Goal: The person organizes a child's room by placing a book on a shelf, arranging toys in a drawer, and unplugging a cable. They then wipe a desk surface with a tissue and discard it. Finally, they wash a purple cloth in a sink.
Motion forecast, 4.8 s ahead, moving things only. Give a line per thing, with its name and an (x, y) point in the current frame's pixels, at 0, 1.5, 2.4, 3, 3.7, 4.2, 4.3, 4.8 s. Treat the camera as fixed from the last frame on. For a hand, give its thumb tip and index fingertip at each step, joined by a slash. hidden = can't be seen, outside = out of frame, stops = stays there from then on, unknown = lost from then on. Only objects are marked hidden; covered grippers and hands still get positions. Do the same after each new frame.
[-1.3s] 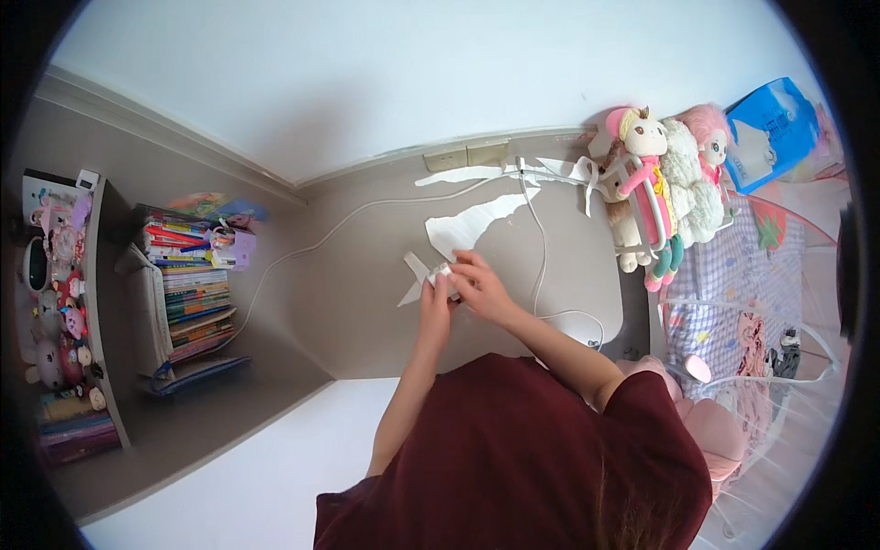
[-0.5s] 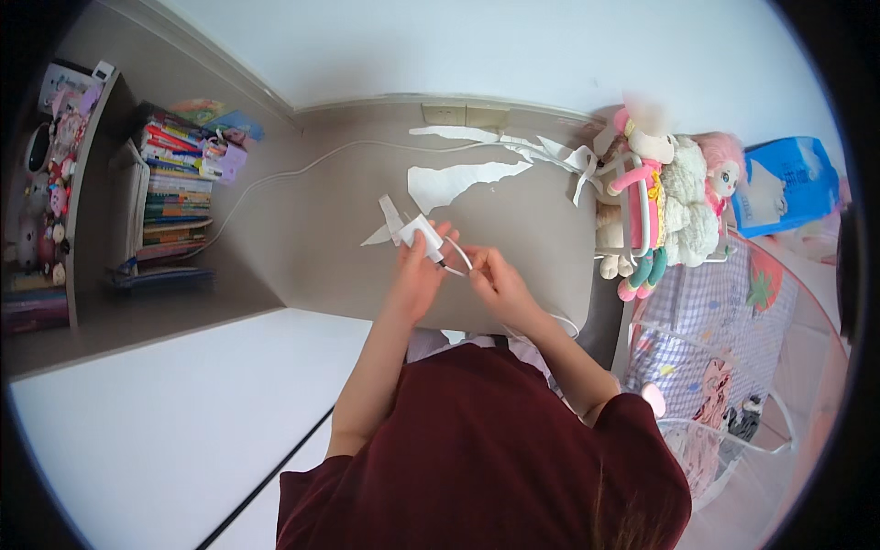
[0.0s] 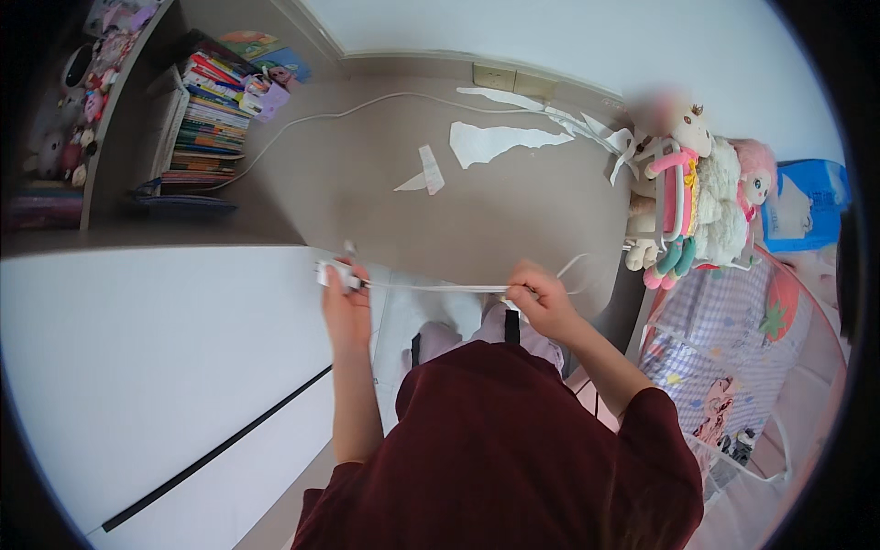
white charger with cable: (341, 276) (381, 354) (478, 398) (531, 335) (526, 349) (516, 362) (516, 362) hidden
desk drawer: hidden hidden (498, 324) (496, 345) (496, 345) (496, 345) (494, 343) (504, 297)
left hand: (329, 268)/(345, 259) (371, 352)/(386, 361) (492, 351)/(496, 358) (535, 340)/(526, 337) (521, 346)/(534, 332) (517, 345)/(526, 327) (509, 350)/(520, 332) (444, 340)/(438, 319)
right hand: (508, 289)/(509, 297) (548, 264)/(535, 251) (509, 371)/(494, 362) (507, 383)/(521, 366) (510, 368)/(514, 368) (496, 402)/(520, 382) (497, 401)/(526, 379) (534, 309)/(539, 285)

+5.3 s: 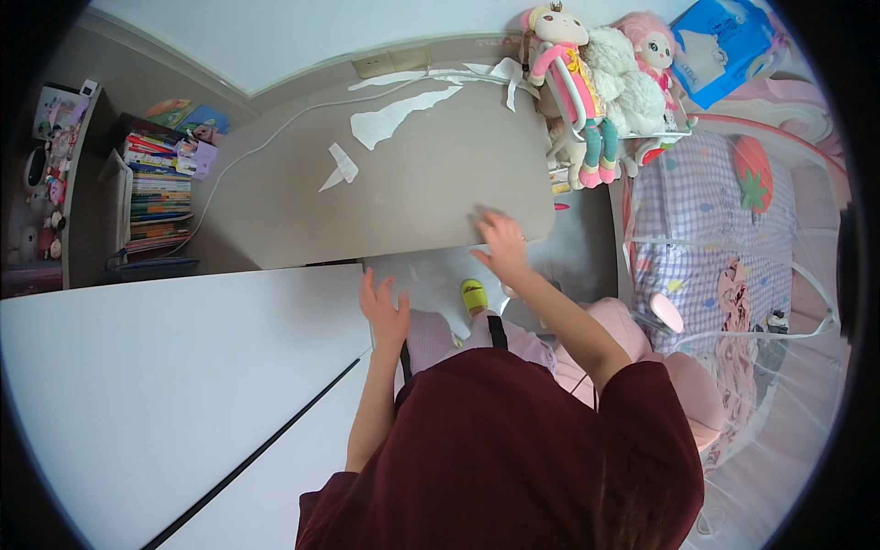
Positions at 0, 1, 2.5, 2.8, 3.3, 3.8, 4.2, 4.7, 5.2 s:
torn white tissue pieces: (388, 118) (385, 123) (415, 115) (416, 114) (376, 182) (331, 152) (352, 176) stops
left hand: (403, 295)/(390, 280) (360, 183)/(358, 168) (408, 116)/(417, 95) (402, 125)/(416, 106) (376, 181)/(378, 174) (333, 157)/(336, 168) (363, 177)/(350, 165) (374, 121)/(356, 99) (379, 109)/(357, 89)
right hand: (482, 247)/(486, 223) (407, 131)/(411, 125) (482, 85)/(494, 66) (423, 129)/(428, 104) (386, 192)/(385, 182) (358, 181)/(351, 165) (454, 113)/(470, 93) (401, 105)/(415, 81) (388, 111)/(396, 90)

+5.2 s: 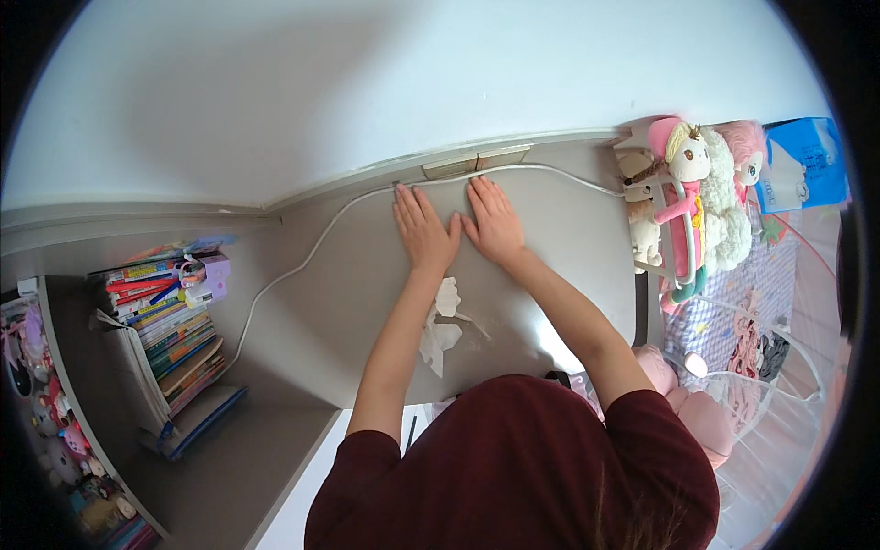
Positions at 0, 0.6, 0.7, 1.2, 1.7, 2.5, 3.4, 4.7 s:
left hand: (452, 213)/(421, 187) (456, 213)/(427, 185) (455, 216)/(435, 187) (463, 211)/(451, 185) (429, 279)/(431, 271) (402, 254)/(383, 234) (468, 252)/(473, 228) (397, 227)/(394, 216)
right hand: (465, 217)/(472, 187) (465, 217)/(470, 187) (464, 215)/(468, 187) (472, 207)/(471, 190) (500, 285)/(484, 266) (589, 232)/(610, 209) (523, 246)/(515, 209) (541, 223)/(567, 197)

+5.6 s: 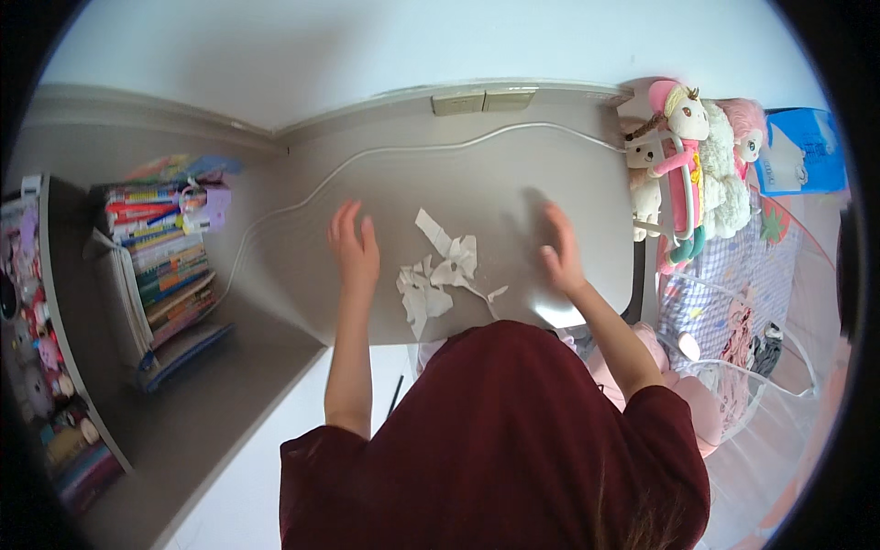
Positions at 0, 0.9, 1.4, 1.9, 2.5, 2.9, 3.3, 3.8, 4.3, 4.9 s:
torn white tissue pieces: (440, 275) (403, 266) (368, 312) (385, 341) (428, 387) (422, 393) (417, 381) (414, 368) (418, 373) (425, 367)
left hand: (374, 221)/(362, 204) (406, 260)/(386, 252) (343, 295)/(346, 285) (367, 331)/(367, 322) (397, 375)/(399, 369) (397, 379)/(398, 372) (389, 363)/(391, 355) (391, 354)/(391, 346) (385, 359)/(385, 351) (391, 356)/(391, 346)
right hand: (533, 255)/(540, 216) (421, 293)/(406, 274) (510, 219)/(513, 187) (415, 309)/(405, 268) (507, 274)/(531, 237) (466, 313)/(458, 286) (480, 265)/(475, 263) (478, 258)/(474, 255) (475, 257)/(474, 255) (476, 236)/(470, 233)

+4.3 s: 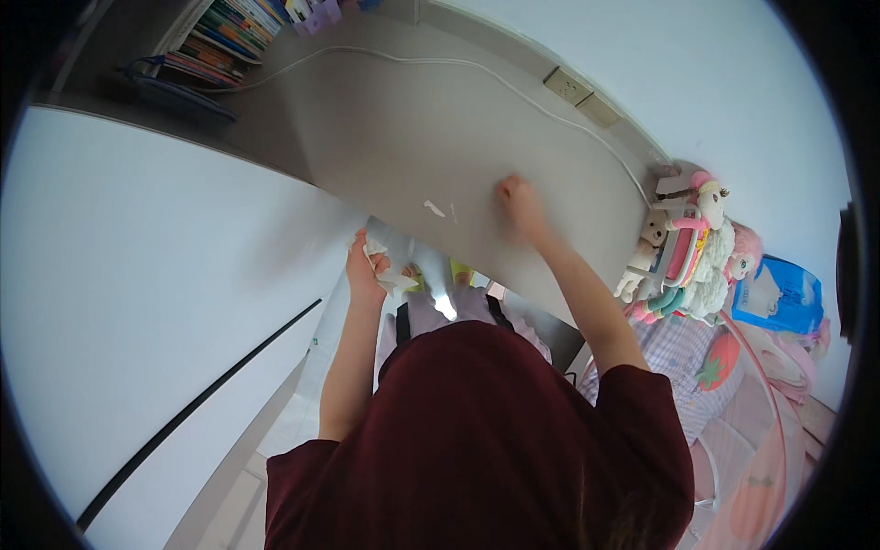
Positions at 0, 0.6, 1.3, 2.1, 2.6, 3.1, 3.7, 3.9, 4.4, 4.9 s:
torn white tissue pieces: (382, 268) (393, 268) (390, 267) (394, 266) (394, 271) (394, 272) (392, 276) (395, 268) (398, 267) (405, 259)
left hand: (361, 235)/(365, 229) (370, 235)/(373, 229) (368, 237)/(370, 232) (370, 237)/(375, 232) (372, 241)/(374, 238) (371, 241)/(374, 238) (372, 243)/(374, 239) (380, 233)/(382, 231) (380, 238)/(383, 233) (384, 237)/(386, 222)
right hand: (499, 204)/(498, 203) (509, 189)/(505, 185) (506, 194)/(500, 186) (541, 191)/(558, 167) (436, 238)/(447, 187) (427, 223)/(452, 182) (498, 223)/(489, 208) (495, 228)/(489, 208) (531, 242)/(560, 221) (400, 220)/(400, 175)

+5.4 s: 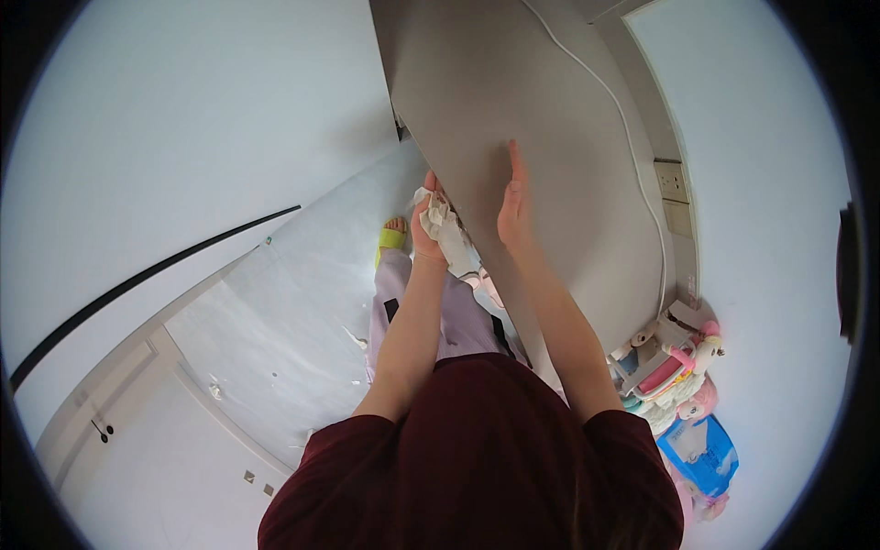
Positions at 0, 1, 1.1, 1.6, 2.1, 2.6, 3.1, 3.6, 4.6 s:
torn white tissue pieces: (440, 224) (413, 277) (390, 288) (241, 414) (213, 443) (156, 434) (101, 379) (66, 313) (71, 246)
left hand: (425, 198)/(434, 171) (401, 256)/(401, 232) (374, 269)/(374, 245) (235, 398)/(228, 393) (211, 435)/(205, 434) (156, 430)/(152, 428) (99, 373)/(97, 366) (66, 308)/(65, 302) (74, 247)/(73, 244)
right hand: (511, 190)/(491, 155) (479, 268)/(465, 228) (460, 299)/(447, 253) (243, 429)/(220, 413) (202, 447)/(198, 446) (148, 435)/(147, 434) (93, 378)/(92, 374) (60, 310)/(60, 306) (66, 245)/(68, 244)

